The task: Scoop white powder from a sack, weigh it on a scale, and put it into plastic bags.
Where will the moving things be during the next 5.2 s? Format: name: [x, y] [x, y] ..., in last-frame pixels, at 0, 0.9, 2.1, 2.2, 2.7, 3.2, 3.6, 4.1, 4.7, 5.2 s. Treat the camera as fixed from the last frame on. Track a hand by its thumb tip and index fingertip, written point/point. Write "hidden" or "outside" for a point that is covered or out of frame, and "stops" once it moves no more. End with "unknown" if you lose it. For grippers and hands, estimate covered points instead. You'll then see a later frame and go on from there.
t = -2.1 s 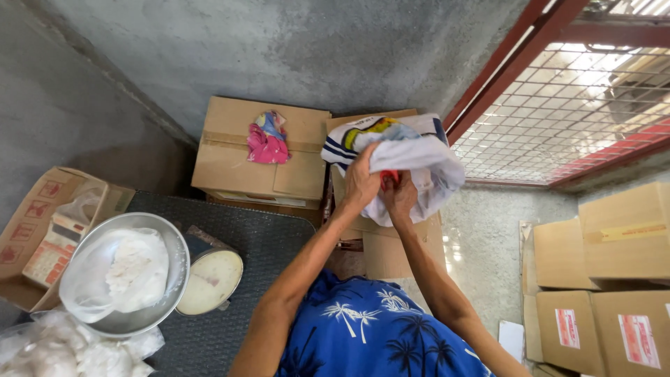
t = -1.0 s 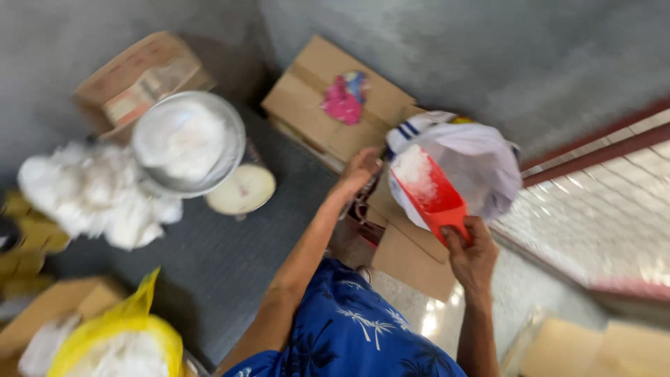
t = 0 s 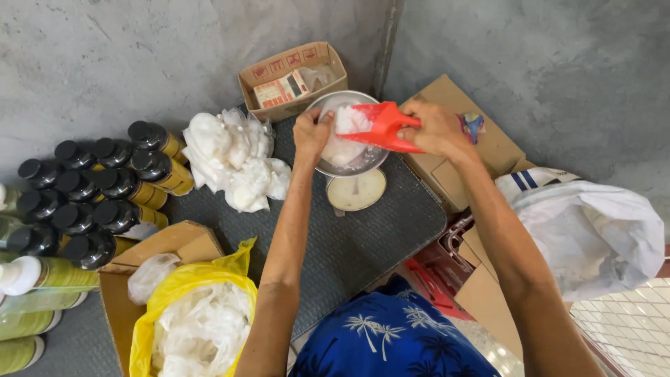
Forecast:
red plastic scoop: [381, 127] [362, 110] [413, 130] [433, 145] [562, 263] [551, 232] [586, 225] [615, 207] [602, 215] [612, 224]
white printed sack of powder: [581, 232] [581, 232] [581, 232] [581, 232] [581, 232] [581, 232] [581, 232] [619, 178] [622, 188] [644, 176]
clear plastic bag of powder: [341, 138] [345, 135] [348, 129] [347, 124] [312, 115] stops
left hand: [333, 113]/[325, 112] [319, 108]/[325, 101] [331, 119]/[322, 100] [336, 118]/[318, 96] [499, 212]/[504, 196] [566, 255]/[574, 212] [605, 224]/[633, 203] [626, 178]/[648, 162] [573, 169]/[582, 153] [574, 168]/[586, 151]
right hand: [400, 134]/[405, 113] [375, 103]/[361, 100] [437, 146]/[446, 129] [458, 165]/[471, 154] [589, 281]/[595, 280] [558, 246]/[554, 241] [570, 240]/[563, 238] [632, 209]/[646, 205] [609, 229]/[611, 225] [612, 241]/[605, 237]

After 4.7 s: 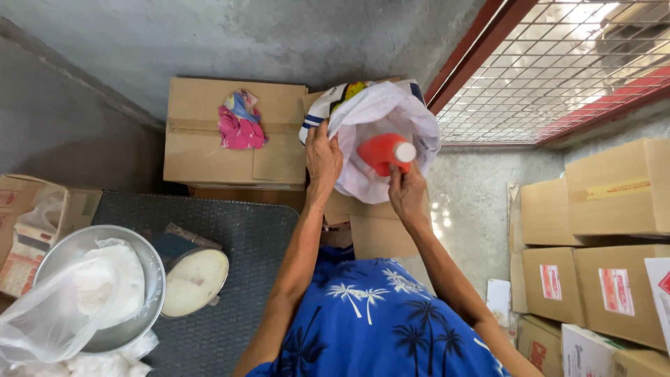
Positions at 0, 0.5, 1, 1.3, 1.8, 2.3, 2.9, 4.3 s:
red plastic scoop: [385, 153] [397, 151] [377, 172] [382, 204] [308, 293] [250, 313] [236, 294] [236, 294]
white printed sack of powder: [373, 136] [368, 138] [363, 151] [363, 185] [328, 310] [328, 310] [328, 310] [330, 134]
left hand: [334, 140]/[328, 123] [334, 139]/[328, 120] [333, 148]/[310, 129] [330, 185]/[305, 168] [257, 297]/[255, 285] [231, 328]/[222, 320] [310, 188]/[277, 168] [300, 179]/[293, 169]
right hand: [395, 168]/[393, 164] [406, 171]/[400, 171] [391, 179]/[389, 175] [405, 212]/[400, 204] [323, 325]/[303, 323] [264, 350]/[245, 352] [398, 164]/[427, 151] [400, 113]/[391, 88]

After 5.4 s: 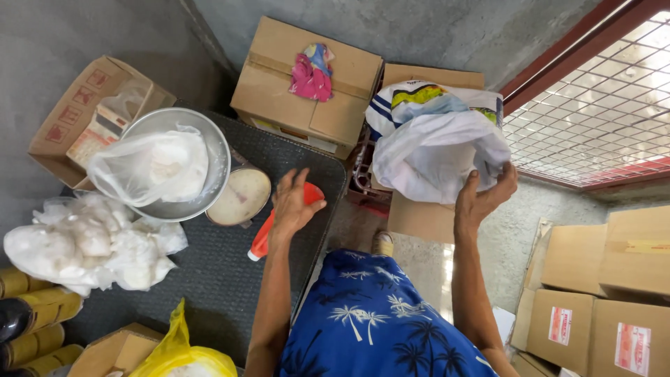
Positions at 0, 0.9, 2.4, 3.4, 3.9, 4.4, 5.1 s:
red plastic scoop: [272, 226] [329, 214] hidden [421, 125] [421, 124] hidden hidden
white printed sack of powder: [438, 142] [429, 148] [455, 118] [432, 109] [426, 110] [449, 111] [453, 108]
left hand: [324, 204]/[305, 169] [333, 246]/[325, 239] [458, 157]/[472, 124] [375, 64]/[375, 51] [365, 71]/[366, 68] [378, 70]/[380, 66] [368, 79]/[373, 74]
right hand: [475, 174]/[509, 163] [340, 252]/[342, 238] [418, 144]/[429, 135] [421, 141]/[439, 128] [425, 133]/[443, 121] [422, 141]/[438, 130] [427, 145]/[448, 135]

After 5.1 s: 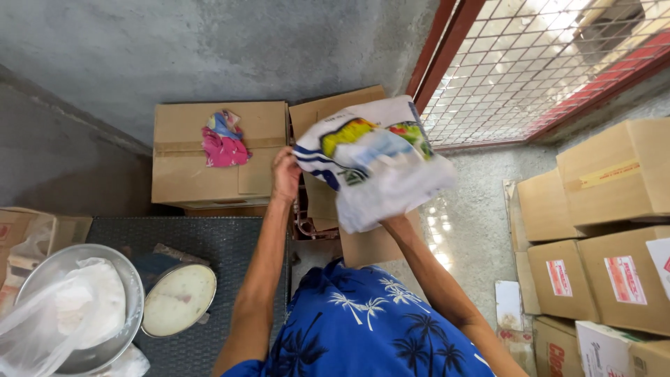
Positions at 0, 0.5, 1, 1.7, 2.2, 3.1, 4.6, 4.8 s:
red plastic scoop: hidden [373, 188] [380, 232] [248, 343] [100, 345] [30, 362] [350, 264] [387, 229]
white printed sack of powder: [374, 161] [363, 165] [356, 196] stops
clear plastic bag of powder: [63, 312] [63, 312] [63, 312] [63, 312] [63, 312] [96, 317] [57, 299] [57, 299]
left hand: [291, 156]/[293, 151] [292, 165]/[282, 159] [312, 238]/[306, 230] outside outside outside/[2, 367] [190, 272]/[166, 264] [309, 221]/[269, 195]
right hand: [368, 196]/[383, 180] [373, 202]/[389, 188] [396, 255]/[408, 240] [277, 348]/[279, 324] [134, 341]/[126, 313] [23, 358]/[17, 355] [377, 276]/[383, 260] [400, 247]/[412, 231]

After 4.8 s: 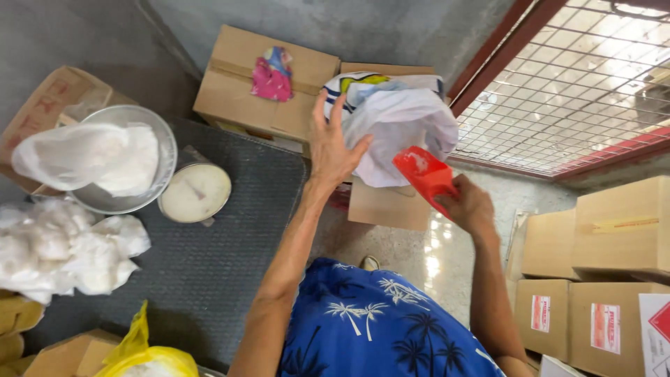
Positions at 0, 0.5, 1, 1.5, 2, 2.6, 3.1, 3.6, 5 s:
red plastic scoop: [427, 177] [394, 129] [396, 131] [399, 133] [399, 132] [400, 129] [397, 128] [401, 145] [402, 129]
white printed sack of powder: [392, 126] [396, 97] [421, 95] [397, 93] [428, 100] [396, 86] [395, 105] [409, 95] [395, 100]
left hand: [366, 134]/[338, 94] [367, 84]/[359, 61] [432, 124]/[432, 95] [363, 80]/[361, 62] [452, 145]/[459, 115] [361, 74]/[356, 59] [328, 96]/[315, 94] [334, 74]/[336, 73] [318, 84]/[318, 84]
right hand: [436, 197]/[451, 185] [405, 139]/[412, 128] [395, 131]/[403, 122] [406, 150]/[417, 133] [401, 144]/[412, 131] [403, 146]/[416, 133] [403, 141]/[414, 132] [406, 142]/[412, 131] [402, 139]/[415, 135]

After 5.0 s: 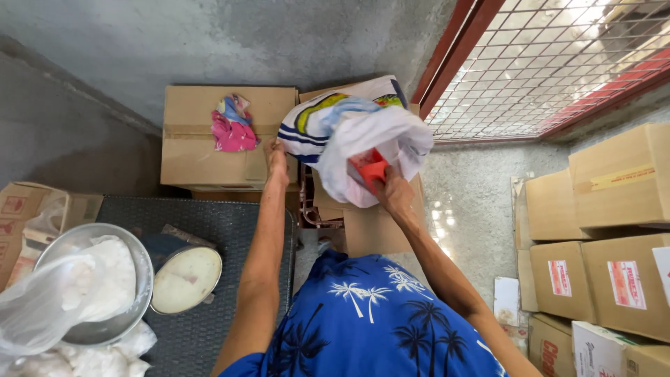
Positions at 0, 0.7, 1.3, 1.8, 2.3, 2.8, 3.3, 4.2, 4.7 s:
red plastic scoop: [371, 170] [396, 217] [267, 308] [104, 350] [49, 348] [35, 360] [21, 351] [287, 285] [388, 197]
white printed sack of powder: [358, 140] [371, 174] stops
clear plastic bag of powder: [71, 290] [71, 290] [71, 290] [71, 290] [107, 300] [105, 309] [87, 311] [58, 313] [58, 313]
left hand: [279, 140]/[279, 139] [326, 228]/[320, 221] [302, 289]/[293, 280] outside [10, 366]/[20, 355] [4, 369]/[6, 356] [7, 366]/[3, 350] [154, 312]/[131, 308] [337, 193]/[286, 171]
right hand: [373, 180]/[385, 172] [417, 234]/[425, 224] [298, 312]/[300, 294] [135, 345]/[127, 317] [49, 336]/[39, 341] [41, 345]/[28, 357] [41, 333]/[14, 341] [309, 282]/[310, 270] [400, 207]/[406, 181]

